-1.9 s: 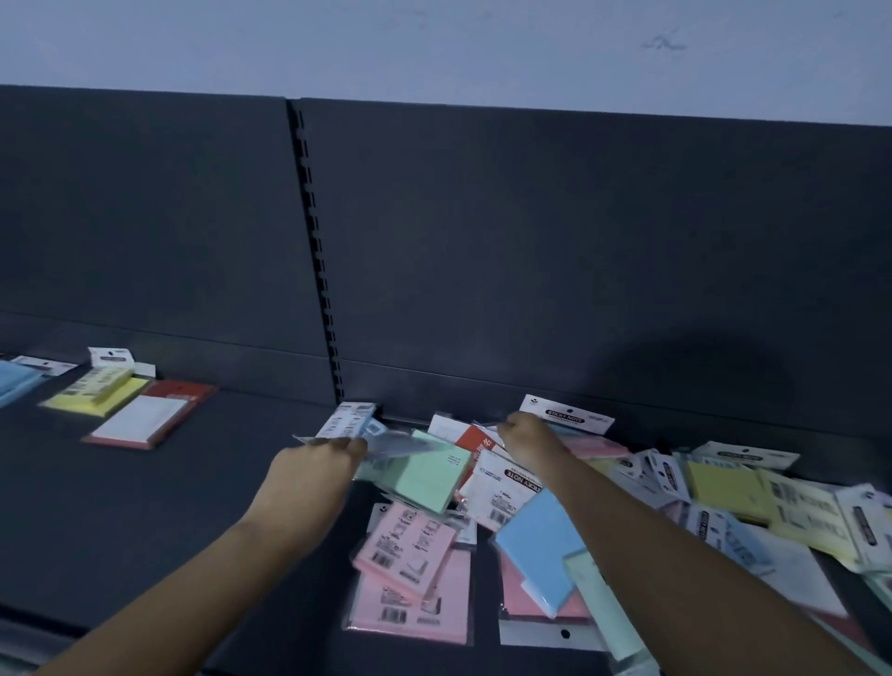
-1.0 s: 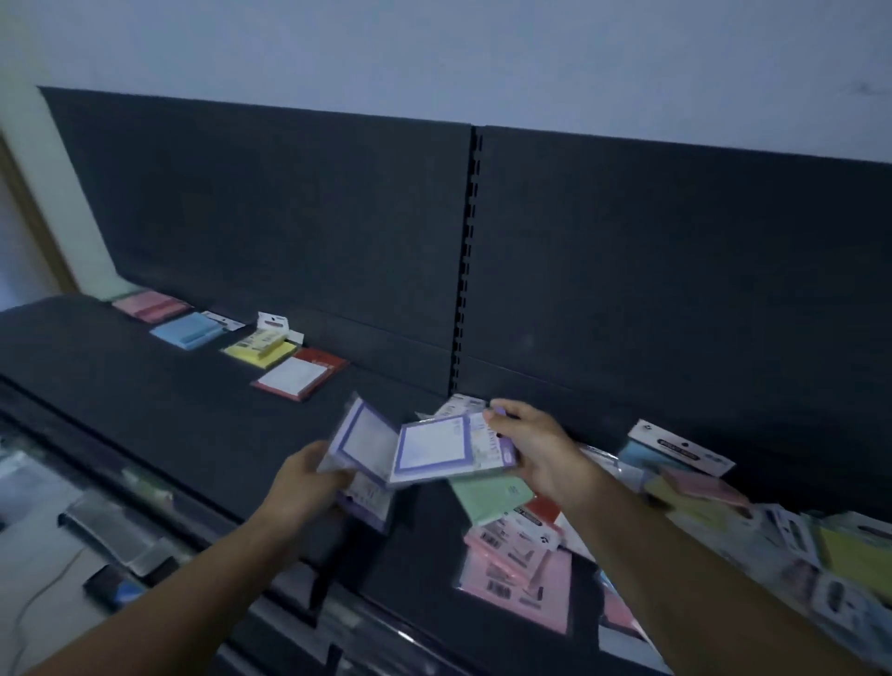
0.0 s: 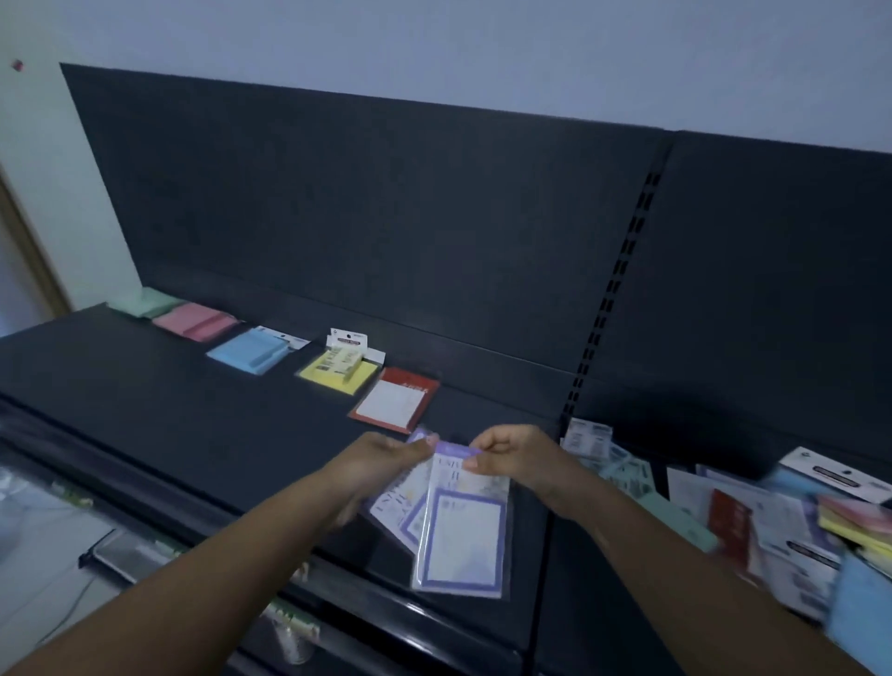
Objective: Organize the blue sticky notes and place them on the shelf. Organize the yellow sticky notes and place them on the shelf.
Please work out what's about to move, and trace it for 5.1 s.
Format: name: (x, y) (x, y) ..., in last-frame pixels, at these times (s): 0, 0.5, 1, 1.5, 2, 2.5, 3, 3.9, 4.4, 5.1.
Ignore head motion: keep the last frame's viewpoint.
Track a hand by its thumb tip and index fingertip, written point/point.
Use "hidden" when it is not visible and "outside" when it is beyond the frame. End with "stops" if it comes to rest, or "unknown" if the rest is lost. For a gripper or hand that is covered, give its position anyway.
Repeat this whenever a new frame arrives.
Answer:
purple-bordered note packs: (400, 505) (481, 466) (465, 466) hidden hidden hidden hidden hidden hidden hidden
purple-bordered note pack: (464, 523) (477, 432) (483, 437) (484, 432) (480, 426) stops
small blue sticky note pack: (587, 440) (587, 440) (587, 440) (587, 440) (587, 440) (587, 440) (573, 438) (148, 437) (209, 387) (266, 358)
small blue sticky note pack: hidden hidden hidden (583, 470) (583, 470) (583, 470) (445, 453) (202, 422) (263, 388) (289, 366)
left hand: (440, 437)/(438, 474) (453, 416)/(460, 419) (455, 423)/(457, 430) (466, 449)/(487, 422) (449, 451)/(464, 408) (533, 490)/(554, 451) (573, 394)/(562, 408) (93, 429)/(112, 407) (161, 371)/(187, 346) (222, 341)/(249, 320)
right hand: (460, 464)/(467, 459) (506, 411)/(509, 418) (498, 395)/(501, 396) (454, 453)/(486, 421) (452, 447)/(485, 421) (586, 523)/(574, 503) (594, 456)/(622, 423) (157, 415)/(172, 390) (232, 373)/(232, 341) (259, 346)/(279, 329)

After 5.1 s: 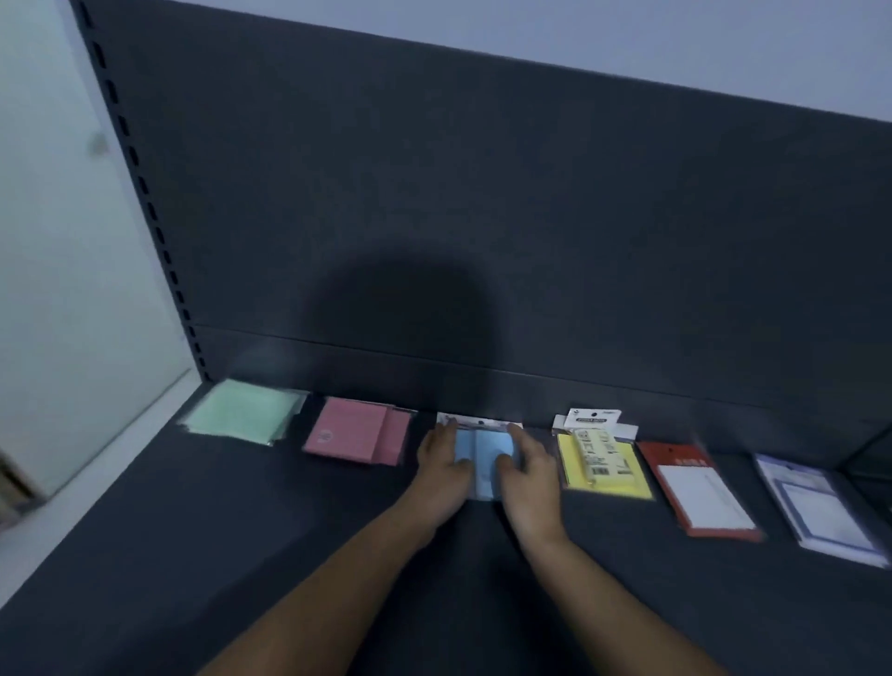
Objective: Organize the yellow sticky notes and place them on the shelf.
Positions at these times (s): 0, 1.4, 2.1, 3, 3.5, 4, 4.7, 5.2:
green sticky note pack with header: outside outside outside outside outside outside outside (256, 501)
green sticky note pack: outside outside outside outside outside outside (568, 589) (357, 471)
left hand: (463, 468)/(460, 418) outside outside outside outside outside outside (215, 486)/(239, 482)
right hand: (502, 458)/(505, 423) outside outside outside outside outside (578, 547)/(572, 548) (397, 470)/(382, 432)

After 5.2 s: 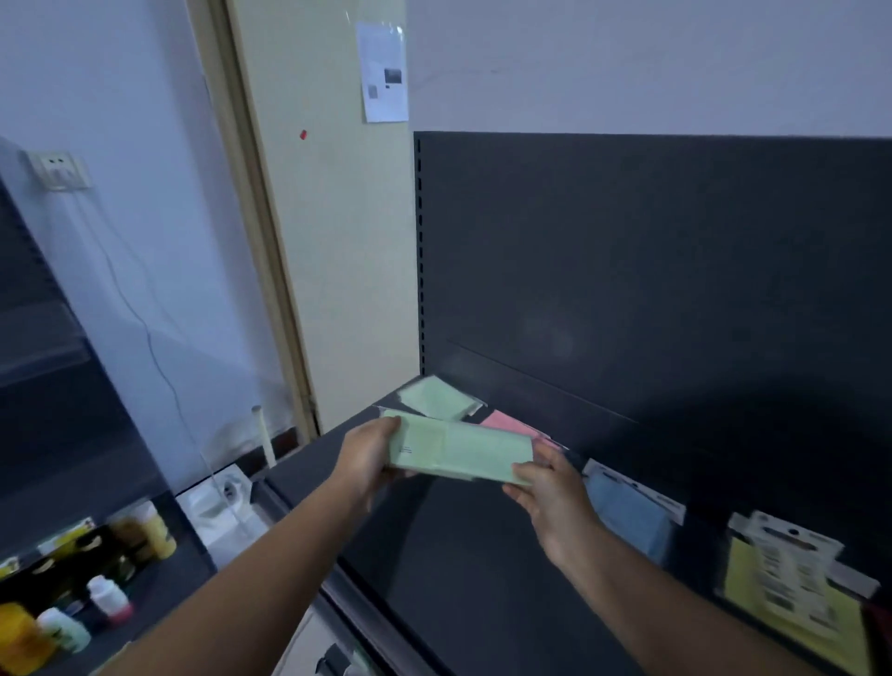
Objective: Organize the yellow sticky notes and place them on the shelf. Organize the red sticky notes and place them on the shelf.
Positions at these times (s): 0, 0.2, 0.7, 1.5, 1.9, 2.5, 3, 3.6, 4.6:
green sticky note pack with header: (415, 443) (407, 394) hidden hidden hidden hidden hidden hidden hidden
green sticky note pack: (484, 452) (458, 407) (446, 397) (433, 394) stops
left hand: (396, 419)/(409, 423) (405, 377)/(412, 379) (423, 370)/(433, 369) (635, 496)/(657, 476) unknown
right hand: (517, 471)/(517, 437) (482, 424)/(489, 393) (438, 416)/(459, 389) (721, 616)/(772, 551) unknown

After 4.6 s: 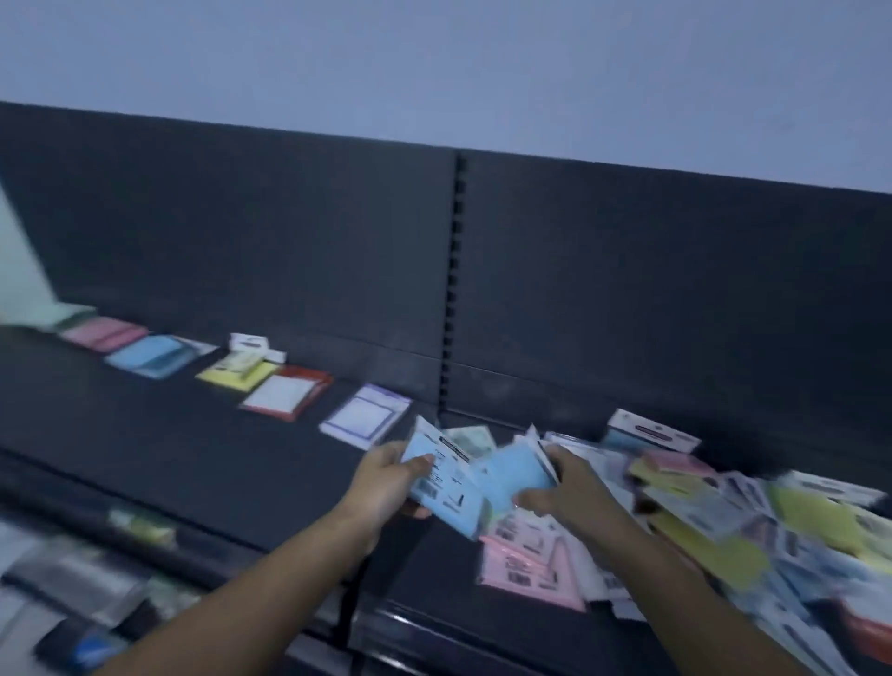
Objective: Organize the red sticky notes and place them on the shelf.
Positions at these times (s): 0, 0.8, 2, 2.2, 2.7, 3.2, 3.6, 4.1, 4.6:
large blue sticky note pack: (446, 481) (40, 494) (127, 347) (142, 358) (148, 363) (146, 351) stops
small blue sticky note pack: (513, 474) (90, 477) (128, 320) (138, 331) (149, 336) stops
left hand: (429, 461)/(435, 462) (14, 480)/(31, 485) (121, 311)/(118, 318) (143, 324)/(135, 326) (143, 315)/(153, 315) (201, 391)/(231, 374) (338, 621)/(388, 591) (514, 582)/(537, 556) (494, 562)/(531, 549)
right hand: (512, 500)/(518, 470) (113, 476)/(113, 451) (147, 316)/(137, 297) (152, 331)/(145, 311) (153, 322)/(178, 312) (226, 410)/(249, 394) outside outside/(610, 655) (557, 550)/(619, 532)

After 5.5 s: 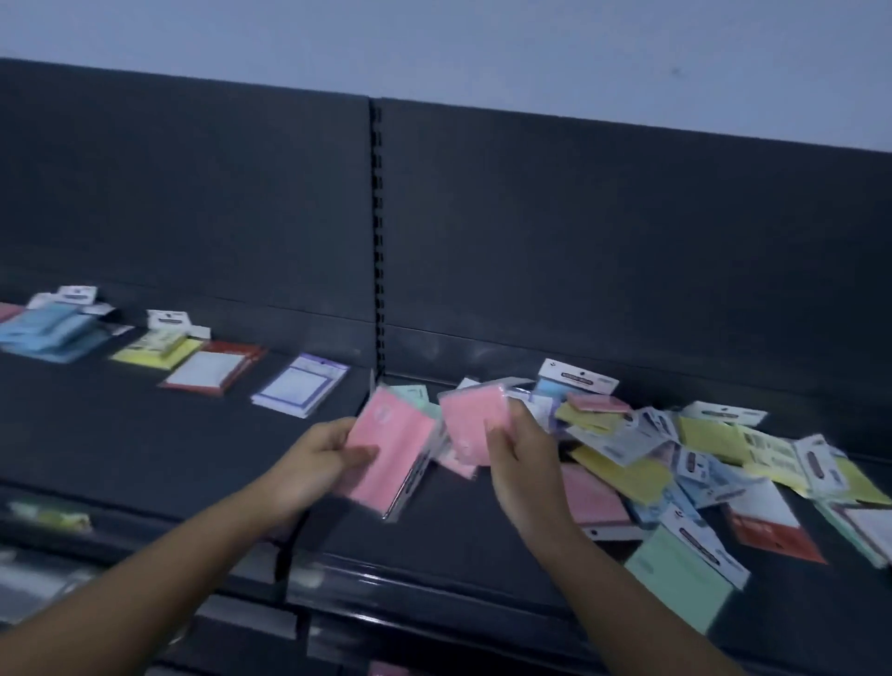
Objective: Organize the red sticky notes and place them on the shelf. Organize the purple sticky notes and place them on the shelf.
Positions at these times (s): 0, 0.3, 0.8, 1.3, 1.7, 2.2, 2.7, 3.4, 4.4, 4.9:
pink sticky note pack: (386, 450) (148, 452) outside outside outside outside hidden hidden hidden hidden
pink sticky note pack with white header: (475, 421) (246, 429) outside outside outside outside outside stops
left hand: (372, 448)/(387, 438) (126, 438)/(154, 441) outside outside outside outside outside (60, 303)/(85, 281) (504, 533)/(524, 512) (638, 512)/(656, 508)
right hand: (495, 422)/(486, 425) (277, 423)/(261, 377) outside outside outside outside/(3, 253) outside/(22, 297) (72, 318)/(108, 309) (542, 572)/(579, 575) (687, 586)/(706, 582)

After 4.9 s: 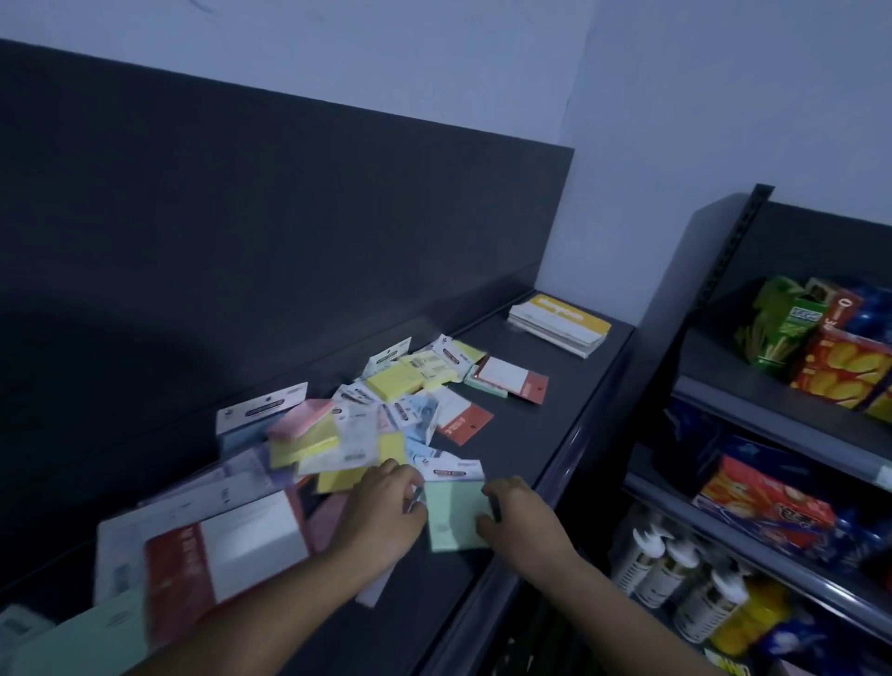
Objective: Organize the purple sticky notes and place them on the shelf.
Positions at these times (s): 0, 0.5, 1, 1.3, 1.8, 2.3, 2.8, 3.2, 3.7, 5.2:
small green sticky note pack: (485, 385) (485, 385) (486, 378) (476, 381) (486, 381) (495, 391) (490, 385) (425, 361) outside hidden
small green sticky note pack: hidden hidden (399, 360) (399, 360) (399, 360) (399, 360) (402, 361) (346, 378) hidden hidden
red and white note pack: (511, 378) (525, 368) (513, 350) (513, 350) (513, 350) (513, 350) (513, 350) (513, 350) hidden hidden
small yellow sticky note pack: (394, 381) (394, 381) (394, 381) (394, 381) (394, 381) (413, 378) (425, 385) hidden hidden hidden
left hand: (421, 491)/(425, 475) (488, 422)/(478, 407) (492, 420)/(475, 393) (460, 435)/(456, 426) (371, 396)/(368, 393) (392, 379)/(387, 372) (399, 376)/(392, 381) (346, 394)/(330, 389) unknown
right hand: (479, 512)/(480, 495) (519, 405)/(511, 389) (491, 397)/(491, 372) (482, 396)/(480, 373) (487, 394)/(487, 379) (504, 414)/(502, 390) (492, 403)/(495, 380) (434, 368)/(420, 358) outside unknown

